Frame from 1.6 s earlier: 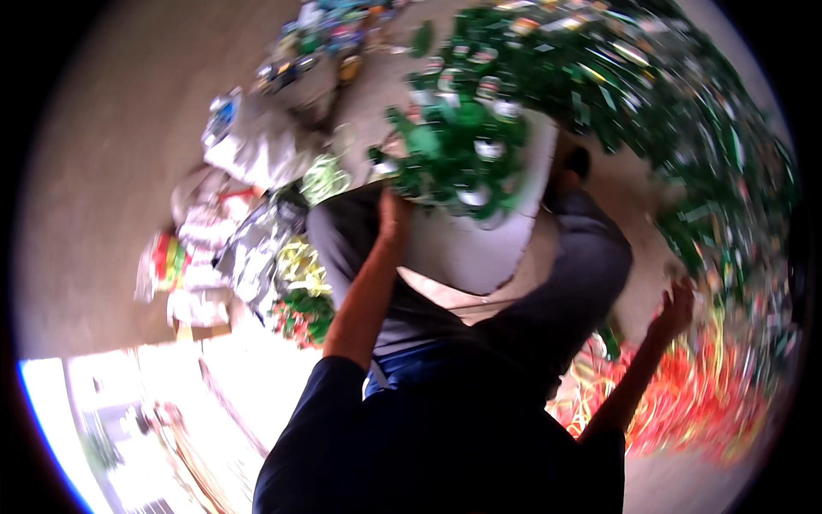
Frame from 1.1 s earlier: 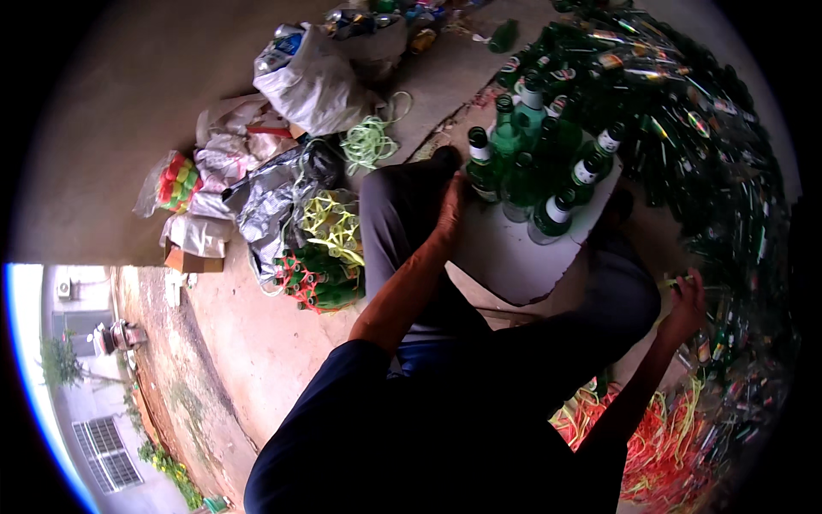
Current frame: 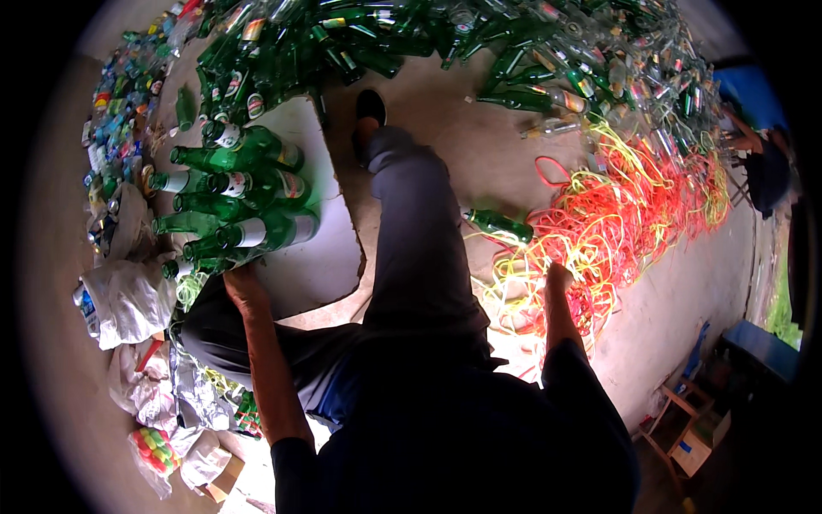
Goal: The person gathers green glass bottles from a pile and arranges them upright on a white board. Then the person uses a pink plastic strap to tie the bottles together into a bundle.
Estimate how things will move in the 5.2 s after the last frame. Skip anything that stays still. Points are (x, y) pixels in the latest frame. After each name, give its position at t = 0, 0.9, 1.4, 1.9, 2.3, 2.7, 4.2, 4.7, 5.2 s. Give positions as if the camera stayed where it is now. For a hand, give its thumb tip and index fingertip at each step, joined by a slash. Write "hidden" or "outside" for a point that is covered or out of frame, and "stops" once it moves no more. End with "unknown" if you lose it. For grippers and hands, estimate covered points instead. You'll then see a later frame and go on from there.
pink plastic strap: hidden hidden hidden hidden (541, 235) (536, 211) (330, 131) (315, 202) (291, 199)
left hand: (239, 257)/(234, 247) (218, 264)/(231, 255) (221, 277)/(237, 270) (225, 276)/(242, 269) (229, 273)/(245, 268) (237, 272)/(248, 266) (335, 280)/(339, 271) (332, 232)/(295, 205) (252, 226)/(249, 207)
right hand: (552, 264)/(553, 273) (536, 253)/(537, 264) (559, 216)/(559, 218) (542, 220)/(541, 220) (541, 214)/(537, 219) (537, 181)/(536, 185) (313, 134)/(292, 148) (333, 222)/(308, 220) (347, 209)/(339, 205)

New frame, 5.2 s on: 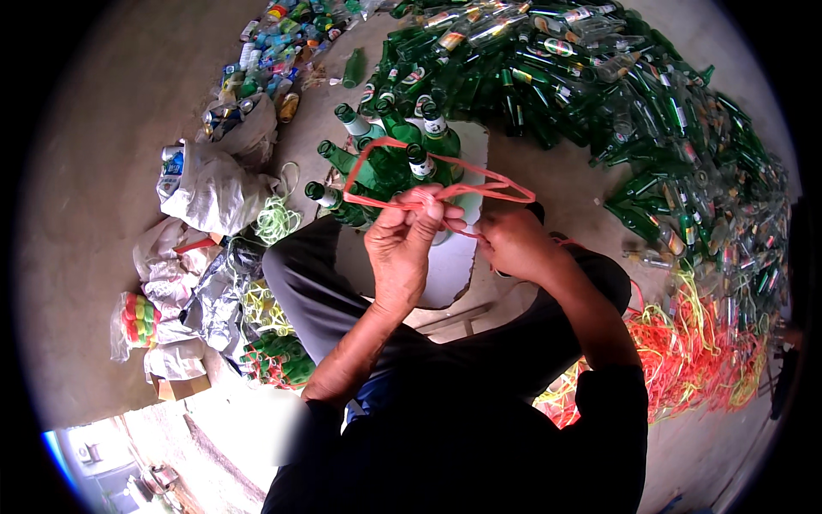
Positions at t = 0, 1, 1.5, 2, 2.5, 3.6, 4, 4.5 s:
pink plastic strap: (460, 206) (398, 221) (418, 227) (396, 244) (413, 250) (434, 258) (433, 261) (411, 225)
left hand: (438, 207)/(440, 191) (349, 256)/(329, 224) (382, 267)/(360, 247) (353, 301)/(325, 274) (357, 314)/(332, 274) (390, 264)/(402, 241) (389, 264)/(393, 247) (355, 260)/(360, 239)
right hand: (486, 240)/(482, 233) (505, 204)/(505, 184) (537, 161)/(534, 137) (532, 168)/(538, 127) (530, 173)/(536, 131) (514, 177)/(512, 162) (509, 187)/(509, 177) (495, 211)/(498, 202)

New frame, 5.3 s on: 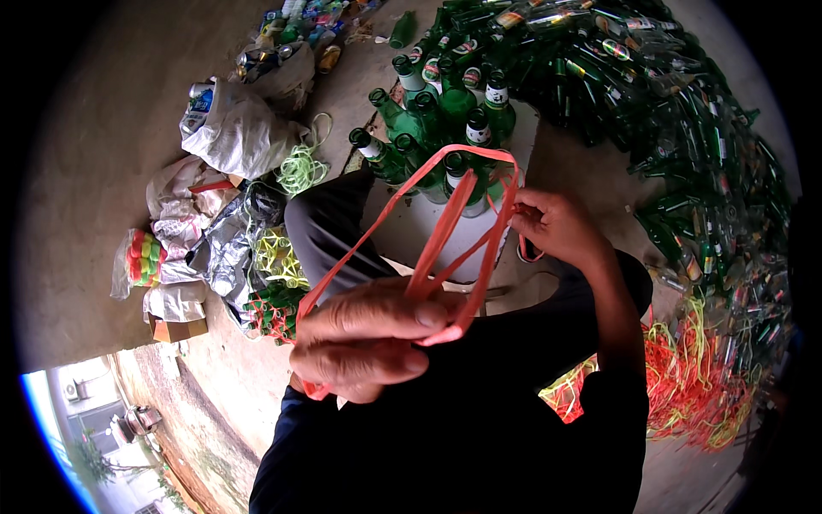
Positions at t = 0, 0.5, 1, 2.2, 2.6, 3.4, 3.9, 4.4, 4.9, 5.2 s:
pink plastic strap: (462, 251) (491, 233) (486, 230) (500, 234) (497, 247) (485, 249) (481, 251) (481, 254) stops
left hand: (422, 371)/(410, 361) (463, 313)/(475, 292) (452, 238)/(459, 237) (461, 245)/(463, 242) (456, 243)/(454, 245) (472, 244)/(471, 247) (470, 241)/(470, 245) (458, 250)/(454, 251) (439, 240)/(442, 240) (433, 231)/(447, 235)
right hand: (513, 218)/(507, 203) (531, 224)/(533, 220) (543, 222)/(546, 215) (551, 204)/(560, 191) (532, 206)/(535, 201) (491, 248)/(497, 250) (486, 248)/(497, 250) (501, 236)/(509, 236) (505, 258)/(509, 263) (507, 272)/(510, 273)

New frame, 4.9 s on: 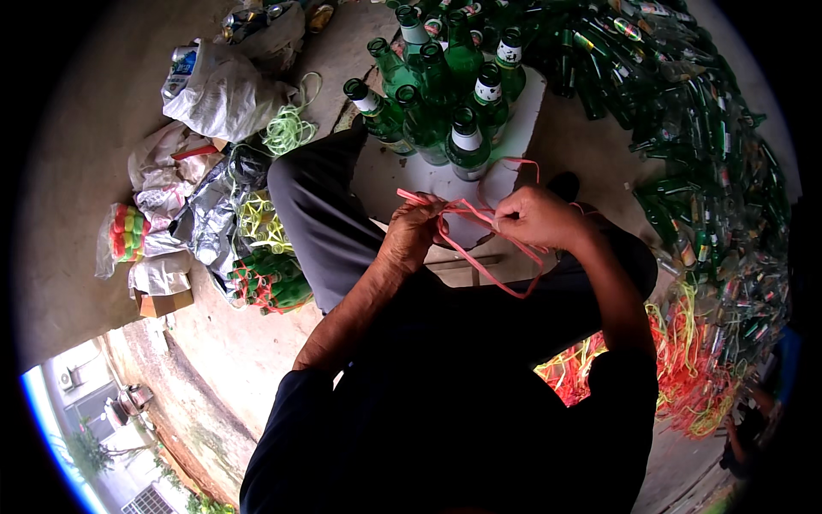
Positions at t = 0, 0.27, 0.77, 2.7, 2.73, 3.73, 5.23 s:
left hand: (435, 204)/(438, 205) (429, 195)/(444, 199) (431, 194)/(449, 200) (432, 196)/(449, 201) (432, 196)/(449, 201) (450, 206)/(455, 207) (427, 199)/(438, 197)
right hand: (507, 227)/(510, 232) (506, 241)/(509, 243) (486, 214)/(479, 206) (489, 210)/(494, 207) (490, 211)/(494, 210) (480, 219)/(468, 212) (488, 207)/(496, 212)

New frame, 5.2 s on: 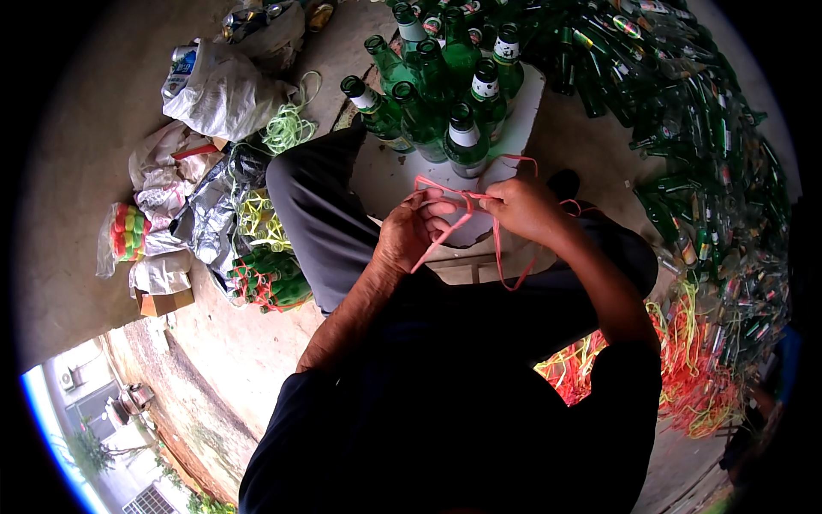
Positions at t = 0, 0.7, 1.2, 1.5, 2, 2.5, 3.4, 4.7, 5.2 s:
pink plastic strap: (473, 206) (475, 219) (470, 221) (459, 219) (464, 219) (471, 209) (465, 205) (423, 132) (404, 124)
left hand: (426, 196)/(437, 194) (461, 212)/(463, 212) (446, 199)/(456, 207) (437, 200)/(445, 206) (430, 206)/(428, 199) (447, 221)/(450, 216) (377, 195)/(386, 189) (279, 160)/(283, 150) (204, 91)/(215, 80)
right hand: (487, 204)/(495, 209) (480, 220)/(484, 226) (475, 222)/(487, 228) (472, 226)/(491, 232) (474, 224)/(492, 229) (475, 210)/(494, 218) (512, 189)/(522, 196) (538, 156)/(533, 162) (523, 179)/(526, 189)

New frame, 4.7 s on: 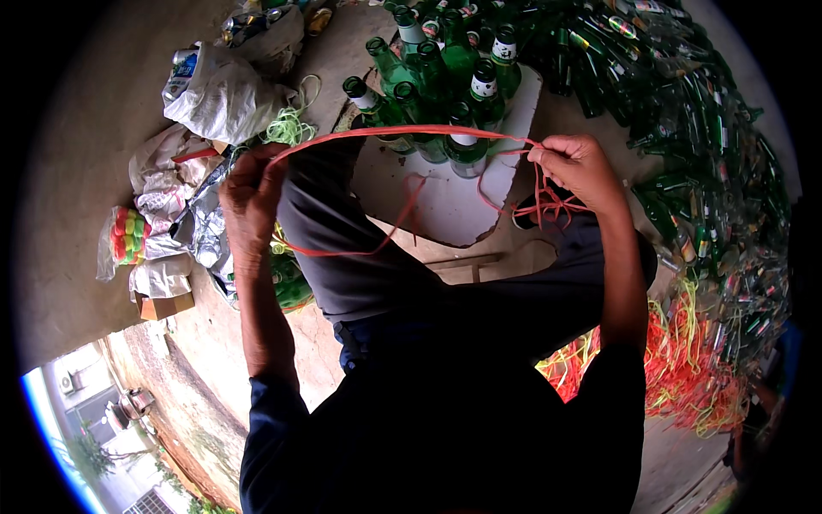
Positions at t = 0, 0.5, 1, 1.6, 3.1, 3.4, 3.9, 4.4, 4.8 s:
pink plastic strap: (424, 131) (405, 124) (467, 175) (485, 186) (511, 185) (508, 187) (500, 197) stops
left hand: (283, 159)/(286, 149) (208, 91)/(218, 82) (478, 260)/(480, 245) (497, 193)/(509, 207) (481, 279)/(482, 284) (476, 239)/(479, 235) (488, 202)/(488, 189) (474, 191)/(478, 187) (463, 191)/(464, 180)
right hand: (537, 154)/(533, 160) (523, 178)/(525, 187) (499, 187)/(500, 198) (500, 172)/(494, 170) (534, 166)/(530, 173) (522, 173)/(517, 179) (506, 184)/(498, 190) (514, 187)/(502, 189) (518, 188)/(500, 183)

